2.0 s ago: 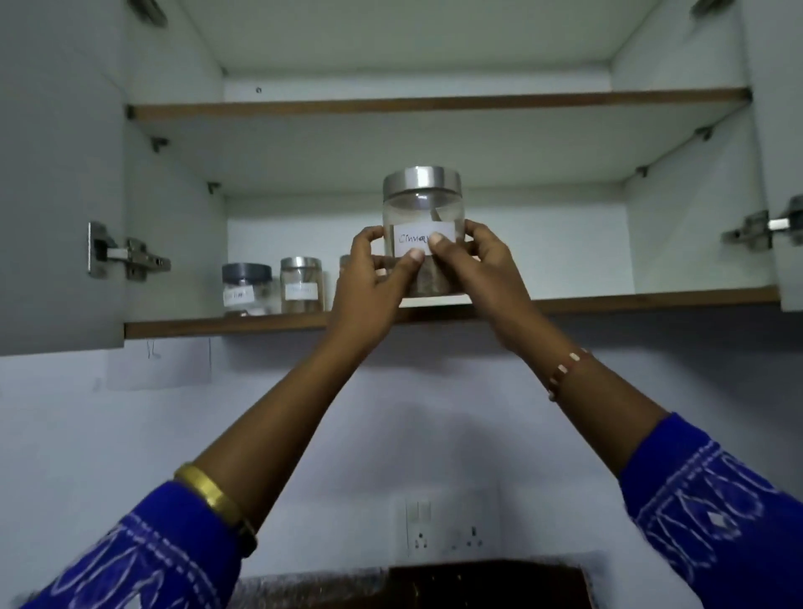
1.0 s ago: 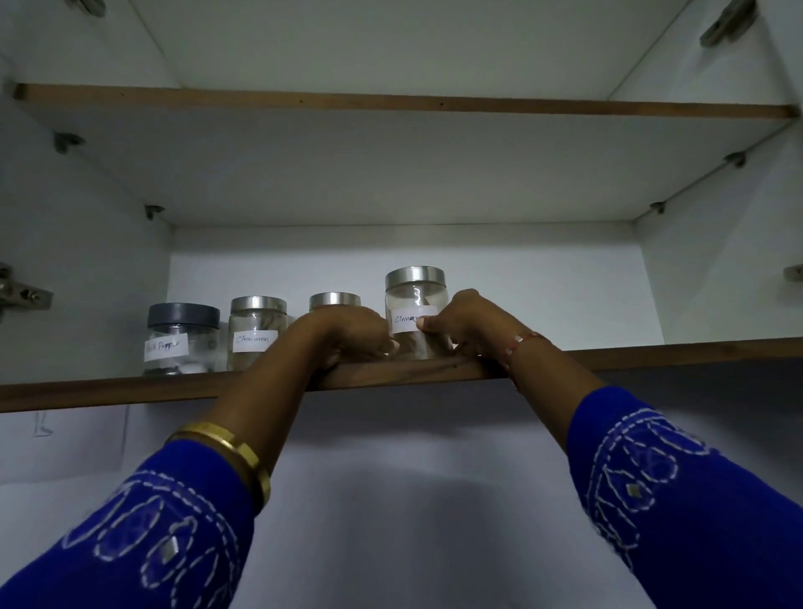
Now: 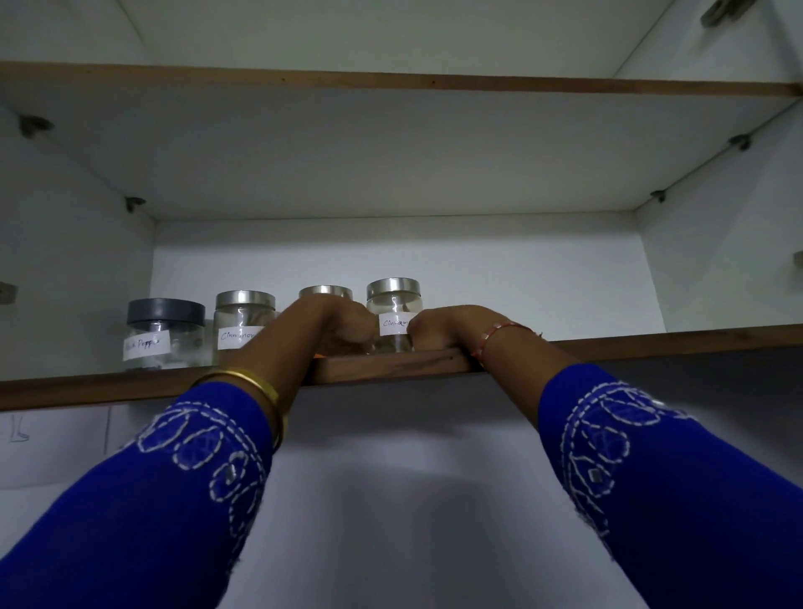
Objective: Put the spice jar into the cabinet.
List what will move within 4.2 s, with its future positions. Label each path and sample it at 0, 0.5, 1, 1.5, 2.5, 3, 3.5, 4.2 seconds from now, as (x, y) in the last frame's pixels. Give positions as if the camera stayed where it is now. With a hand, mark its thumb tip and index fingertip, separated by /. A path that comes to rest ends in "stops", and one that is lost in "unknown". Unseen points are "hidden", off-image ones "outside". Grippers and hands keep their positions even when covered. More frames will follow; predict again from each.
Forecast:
left hand: (368, 350)/(387, 349) (362, 334)/(361, 333) (364, 393)/(367, 361) outside unknown
right hand: (404, 349)/(408, 351) (424, 311)/(415, 308) (471, 381)/(453, 343) outside unknown

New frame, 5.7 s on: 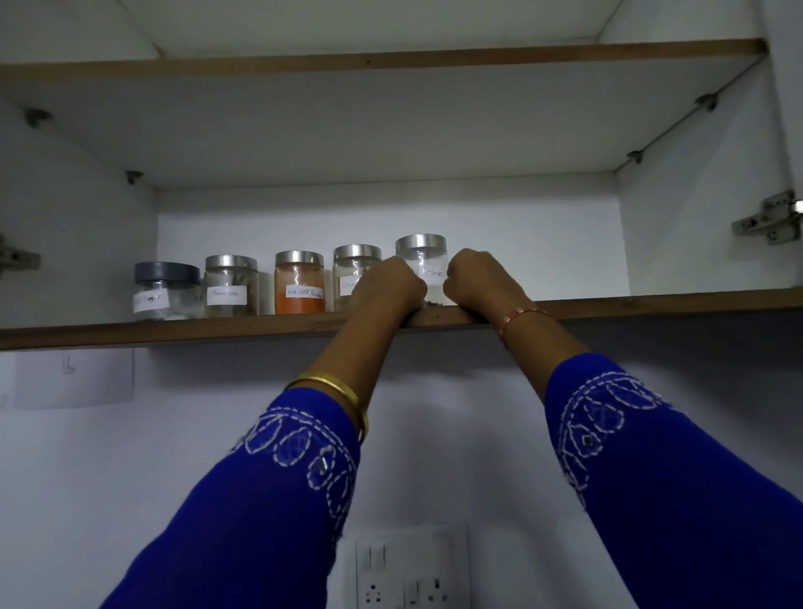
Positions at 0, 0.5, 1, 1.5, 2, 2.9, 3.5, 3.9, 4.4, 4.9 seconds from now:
steel-lidded black pepper jar: outside outside outside outside outside outside (542, 274) (535, 219) (520, 253) (511, 263)
left hand: (406, 285)/(403, 285) (397, 407)/(401, 362) outside outside outside outside (579, 307)/(498, 270) (537, 248)/(495, 221) (509, 292)/(478, 264) (488, 293)/(483, 298)
right hand: (456, 282)/(454, 293) (461, 367)/(471, 317) outside outside outside outside (575, 271)/(571, 278) (531, 228)/(557, 200) (524, 266)/(556, 242) (541, 286)/(543, 299)

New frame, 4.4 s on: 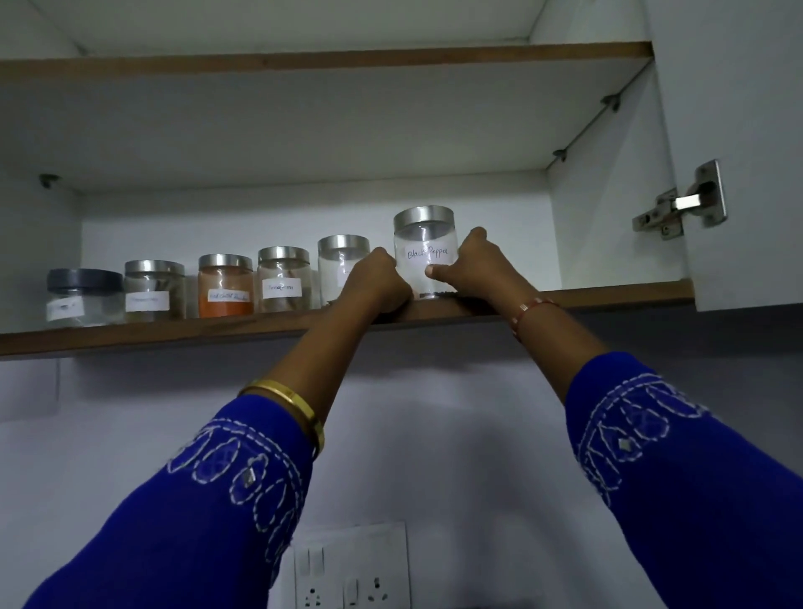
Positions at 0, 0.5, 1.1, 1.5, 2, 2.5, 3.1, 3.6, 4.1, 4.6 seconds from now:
left hand: (416, 291)/(390, 263) (400, 292)/(400, 297) (398, 311)/(397, 293) (300, 506)/(314, 450) outside outside outside outside outside outside
right hand: (428, 265)/(464, 241) (449, 284)/(449, 297) (446, 303)/(455, 286) (394, 509)/(410, 441) outside outside outside outside outside outside

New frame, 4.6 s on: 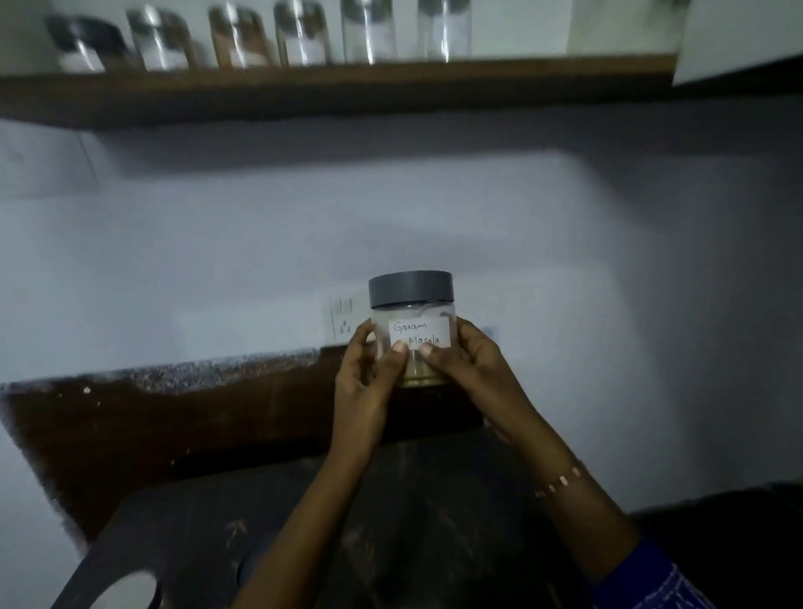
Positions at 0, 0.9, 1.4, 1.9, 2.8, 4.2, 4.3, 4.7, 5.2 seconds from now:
grey-lidded garam masala jar: (414, 326) outside (521, 2) (507, 23) (499, 15) stops
grey-lidded coriander powder jar: hidden hidden hidden hidden hidden (251, 595) (248, 607) (216, 581) (331, 540)
left hand: (401, 347)/(385, 313) outside (512, 30)/outside (494, 55)/(491, 33) (424, 167)/(422, 144) (247, 608)/(246, 576) (246, 596)/(251, 567) (219, 568)/(250, 564) (338, 553)/(326, 517)
right hand: (420, 344)/(424, 318) outside (527, 20)/outside (524, 48)/(514, 49) (492, 154)/(487, 126) outside/(302, 581) (285, 601)/(299, 582) (302, 549)/(307, 526) (359, 503)/(373, 499)

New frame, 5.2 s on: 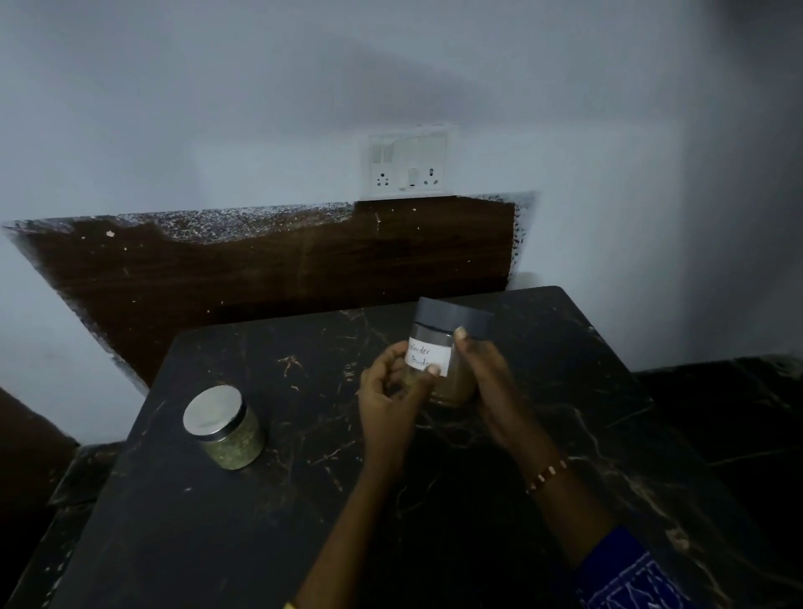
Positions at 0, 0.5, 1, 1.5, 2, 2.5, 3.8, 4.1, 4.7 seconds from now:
grey-lidded coriander powder jar: (445, 352) (494, 339) (553, 141) outside outside outside outside stops
left hand: (430, 371)/(410, 345) (451, 353)/(460, 340) (506, 158)/(508, 137) outside outside outside outside (444, 89)/(432, 46) (170, 355)/(164, 332)
right hand: (449, 332)/(448, 335) (529, 315)/(499, 329) (571, 142)/(574, 127) outside outside outside outside (499, 61)/(504, 8) (234, 370)/(236, 330)

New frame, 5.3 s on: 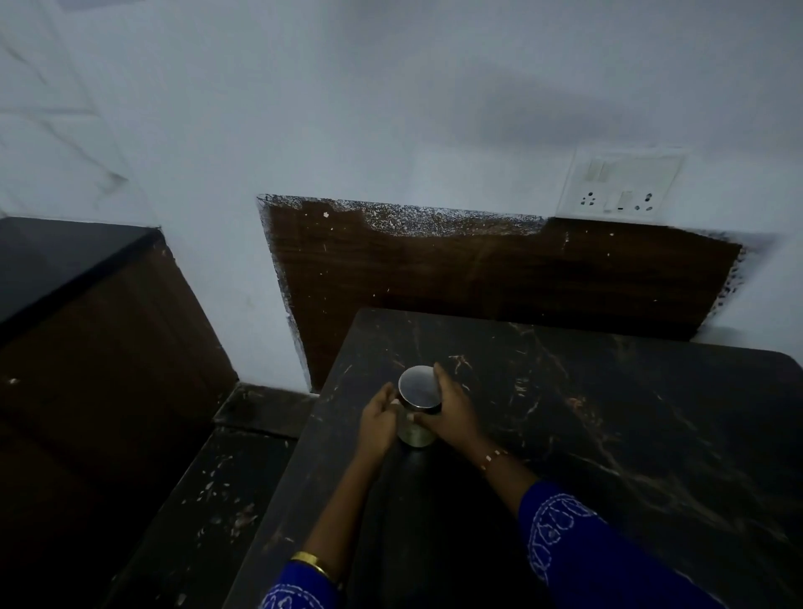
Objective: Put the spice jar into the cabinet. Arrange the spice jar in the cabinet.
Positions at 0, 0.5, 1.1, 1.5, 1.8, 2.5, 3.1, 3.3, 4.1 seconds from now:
steel-lidded jar of green fennel: (418, 406) (487, 355) (699, 304) outside outside hidden outside outside outside
left hand: (396, 404)/(400, 388) (448, 347)/(478, 353) (648, 319)/(637, 290) outside outside unknown
right hand: (409, 417)/(436, 365) (511, 329)/(504, 316) (728, 284)/(702, 273) outside outside unknown

